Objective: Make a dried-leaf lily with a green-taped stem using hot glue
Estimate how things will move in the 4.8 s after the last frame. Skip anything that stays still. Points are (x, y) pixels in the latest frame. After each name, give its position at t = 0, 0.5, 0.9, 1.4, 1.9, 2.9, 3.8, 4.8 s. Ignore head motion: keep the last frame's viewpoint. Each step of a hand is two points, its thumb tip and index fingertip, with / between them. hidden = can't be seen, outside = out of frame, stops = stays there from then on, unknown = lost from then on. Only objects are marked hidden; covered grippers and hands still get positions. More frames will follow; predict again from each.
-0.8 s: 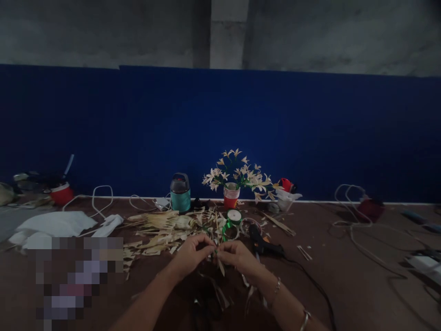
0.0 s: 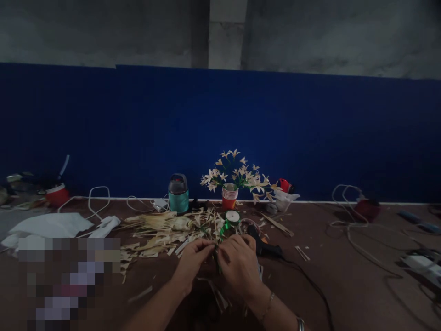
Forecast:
dried-leaf lily with green stem: (215, 251) (215, 252) (214, 251) (219, 261) (215, 251) (215, 251) (221, 264) (215, 251)
left hand: (217, 247)/(216, 247) (217, 248)/(213, 254) (214, 250)/(214, 249) (217, 257)/(216, 256) (215, 250)/(211, 253) (213, 248)/(211, 251) (217, 258)/(217, 261) (214, 249)/(213, 250)
right hand: (221, 247)/(220, 256) (221, 248)/(220, 256) (221, 249)/(218, 257) (218, 262)/(221, 268) (220, 257)/(217, 252) (220, 249)/(220, 256) (220, 265)/(221, 269) (222, 247)/(220, 252)

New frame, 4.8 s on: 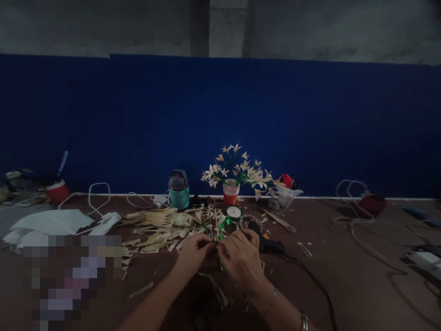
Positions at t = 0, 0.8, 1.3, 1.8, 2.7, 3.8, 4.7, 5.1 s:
dried-leaf lily with green stem: (216, 247) (219, 257) (215, 246) (216, 243) (216, 248) (216, 247) (217, 243) (218, 247)
left hand: (215, 245)/(214, 246) (216, 251)/(217, 252) (215, 246)/(215, 247) (213, 247)/(215, 244) (217, 247)/(213, 251) (211, 245)/(213, 246) (215, 245)/(217, 249) (214, 250)/(218, 255)
right hand: (223, 243)/(221, 249) (218, 255)/(221, 261) (221, 247)/(220, 254) (220, 246)/(216, 249) (221, 248)/(218, 252) (220, 247)/(217, 249) (222, 242)/(214, 232) (222, 247)/(217, 250)

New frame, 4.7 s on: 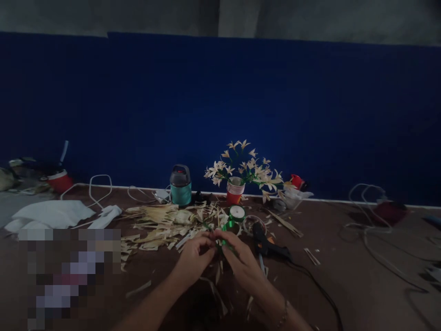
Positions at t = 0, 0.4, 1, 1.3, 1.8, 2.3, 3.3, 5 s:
shiny green ribbon tape: (228, 227) (232, 228) (233, 228) (233, 227) (234, 226) (233, 228) (234, 227) (225, 237)
black hot glue gun: (269, 246) (269, 246) (269, 246) (269, 246) (269, 246) (269, 246) (269, 246) (250, 243)
right hand: (224, 246)/(216, 234) (224, 250)/(219, 253) (219, 247)/(215, 245) (222, 247)/(218, 251) (222, 246)/(217, 244) (223, 246)/(220, 248) (220, 247)/(224, 250) (242, 247)/(245, 243)

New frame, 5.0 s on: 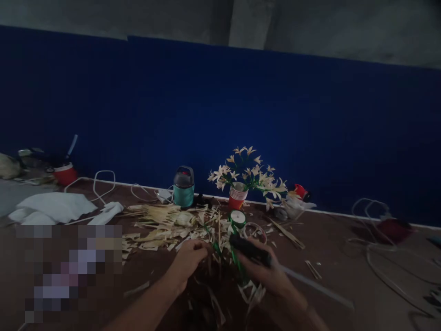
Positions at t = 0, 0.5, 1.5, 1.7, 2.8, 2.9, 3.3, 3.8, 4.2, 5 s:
shiny green ribbon tape: (226, 243) (232, 238) stops
black hot glue gun: (252, 251) (240, 263) stops
left hand: (210, 251)/(212, 254) (215, 254)/(215, 261) stops
right hand: (243, 254)/(246, 250) (236, 267)/(242, 274) (239, 269)/(242, 275) (241, 269)/(243, 275) stops

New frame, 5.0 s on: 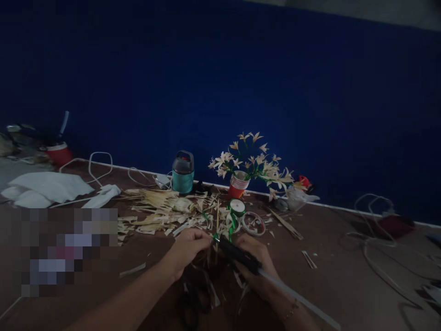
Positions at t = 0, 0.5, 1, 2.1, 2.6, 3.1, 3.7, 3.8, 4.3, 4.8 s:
dried-leaf lily with green stem: (212, 242) (213, 246) (213, 242) (211, 235) (209, 233) (210, 234) (217, 245) (218, 246) (214, 234) (210, 232)
shiny green ribbon tape: (232, 226) (232, 225) (234, 231) (222, 236) (217, 235) (220, 235) (225, 241) (226, 243) (221, 236) (218, 230)
black hot glue gun: (239, 255) (245, 250) (248, 243) (271, 245) stops
left hand: (214, 242)/(212, 248) (216, 242)/(211, 247) (211, 244)/(213, 250) (213, 232)/(209, 238) (206, 233)/(205, 241) (210, 243)/(214, 246) (210, 248)/(219, 248) (211, 247)/(220, 248) (208, 233)/(213, 234) (213, 232)/(211, 235)
right hand: (237, 257)/(241, 264) (239, 250)/(241, 255) (248, 248)/(248, 251) (223, 248)/(223, 219) (228, 244)/(220, 241) (222, 234)/(216, 234) (225, 249)/(227, 255) (226, 252)/(225, 259) (224, 242)/(222, 247) (228, 230)/(223, 221)

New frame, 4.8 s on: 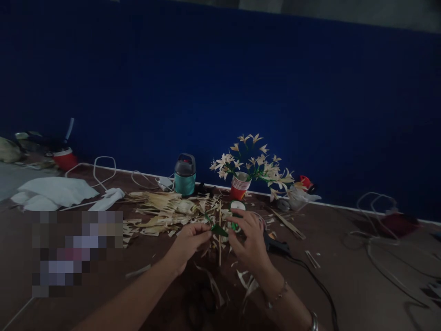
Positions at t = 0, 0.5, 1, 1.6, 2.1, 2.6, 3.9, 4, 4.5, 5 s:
dried-leaf lily with green stem: (213, 233) (216, 237) (214, 236) (216, 239) (214, 235) (215, 240) (215, 237) (215, 237) (214, 245) (213, 244)
shiny green ribbon tape: (220, 231) (227, 245) (227, 238) (229, 246) (227, 249) (228, 250) (228, 251) (227, 250) stops
left hand: (216, 232)/(214, 236) (220, 240)/(217, 245) (211, 237)/(214, 242) (218, 240)/(214, 248) (213, 233)/(215, 239) (220, 240)/(215, 249) (215, 235)/(217, 239) (215, 236)/(218, 240) (220, 238)/(218, 243) (218, 236)/(221, 233)
right hand: (231, 231)/(225, 222) (220, 232)/(220, 237) (218, 232)/(218, 236) (220, 236)/(221, 240) (218, 236)/(220, 238) (219, 233)/(221, 236) (218, 235)/(220, 237) (219, 235)/(220, 238) (218, 232)/(219, 236) (221, 229)/(219, 227)

